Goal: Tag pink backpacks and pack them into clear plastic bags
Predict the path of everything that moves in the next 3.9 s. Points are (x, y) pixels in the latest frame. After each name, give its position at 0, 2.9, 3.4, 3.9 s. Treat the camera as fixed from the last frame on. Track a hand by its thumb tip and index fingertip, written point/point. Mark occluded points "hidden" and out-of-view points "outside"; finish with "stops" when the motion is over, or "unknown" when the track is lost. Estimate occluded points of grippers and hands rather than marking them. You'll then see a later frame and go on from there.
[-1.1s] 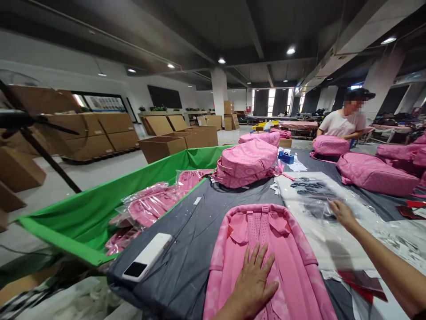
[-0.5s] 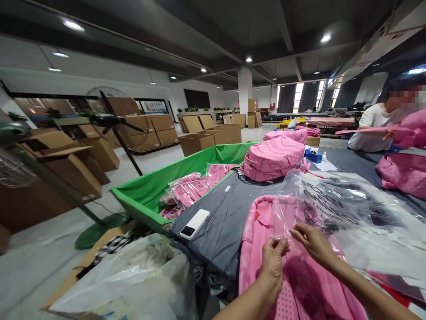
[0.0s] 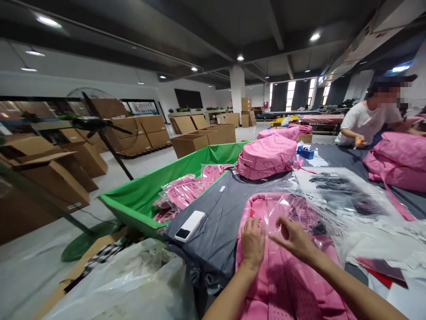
pink backpack: (288, 265) (284, 266) (281, 246) (278, 228)
clear plastic bag: (306, 222) (284, 262) (282, 251) (280, 240)
left hand: (261, 228)/(262, 218) (219, 273)/(216, 258) unknown

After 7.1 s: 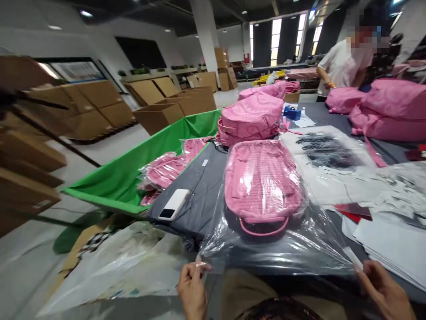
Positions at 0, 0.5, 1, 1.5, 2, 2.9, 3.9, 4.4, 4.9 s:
clear plastic bag: (265, 206) (265, 207) (269, 204) (267, 194) (267, 194) (267, 197) (268, 196) (266, 194) (263, 191)
left hand: (203, 259)/(199, 279) (212, 245)/(216, 250) (205, 237)/(209, 235) (205, 237)/(205, 248) (212, 222)/(214, 223) (273, 232)/(263, 224) (263, 217)/(261, 223) (263, 216)/(259, 223) (268, 216)/(256, 223)
right hand: (352, 271)/(360, 280) (343, 247)/(346, 256) unknown

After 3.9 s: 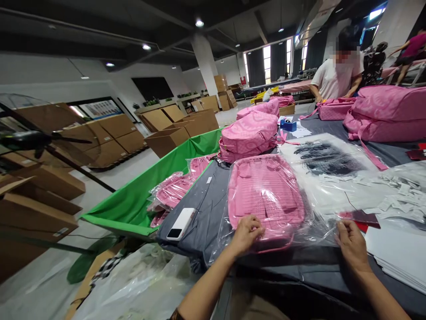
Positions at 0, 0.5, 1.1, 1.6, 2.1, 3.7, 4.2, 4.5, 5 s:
piece of clear tape: hidden hidden outside outside (295, 226) hidden hidden hidden hidden
piece of clear tape: hidden hidden hidden hidden hidden hidden outside outside (289, 243)
right hand: (337, 220)/(338, 225) (355, 220)/(356, 223) outside outside (293, 231)/(306, 236) unknown

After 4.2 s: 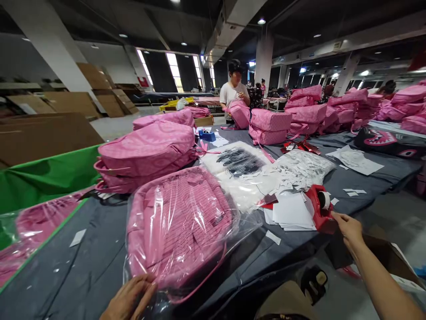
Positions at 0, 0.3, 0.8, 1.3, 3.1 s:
piece of clear tape: (329, 212) (338, 227) (214, 260) (166, 258) hidden
right hand: (331, 207)/(330, 214) (338, 222)/(341, 226) (208, 268)/(222, 269) (173, 264)/(171, 251) outside

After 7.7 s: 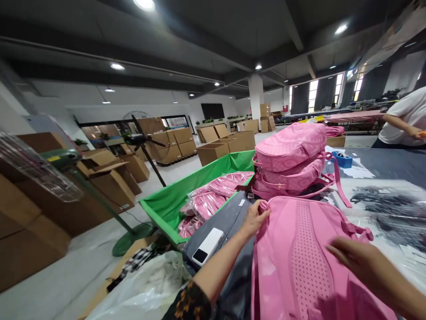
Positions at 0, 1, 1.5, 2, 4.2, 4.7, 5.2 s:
pink backpack: (313, 262) (305, 260) (305, 268) (309, 280) (303, 259) (300, 256) (301, 253)
right hand: (329, 250)/(330, 255) (250, 236)/(255, 243) (256, 214)/(256, 213) (339, 306)/(330, 299) (302, 207)/(296, 206) (317, 204)/(321, 210) (318, 203)/(318, 210)

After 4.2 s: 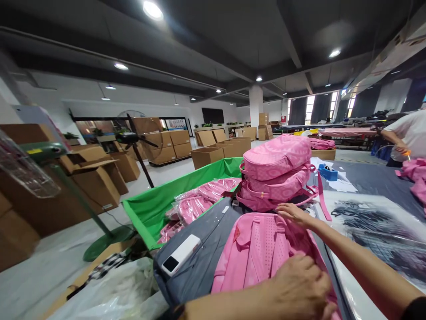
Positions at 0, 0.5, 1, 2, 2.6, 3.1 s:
pink backpack: (273, 271) (273, 268) (273, 265) (276, 266) (276, 300) outside
left hand: (328, 309)/(318, 289) (325, 298)/(320, 277) (330, 291)/(317, 271) (328, 272)/(329, 269) (262, 241)/(261, 230) (267, 242)/(264, 234)
right hand: (279, 217)/(275, 215) (295, 214)/(298, 221) (295, 213)/(296, 221) (267, 211)/(263, 217) (287, 252)/(289, 233) (283, 243)/(289, 241)

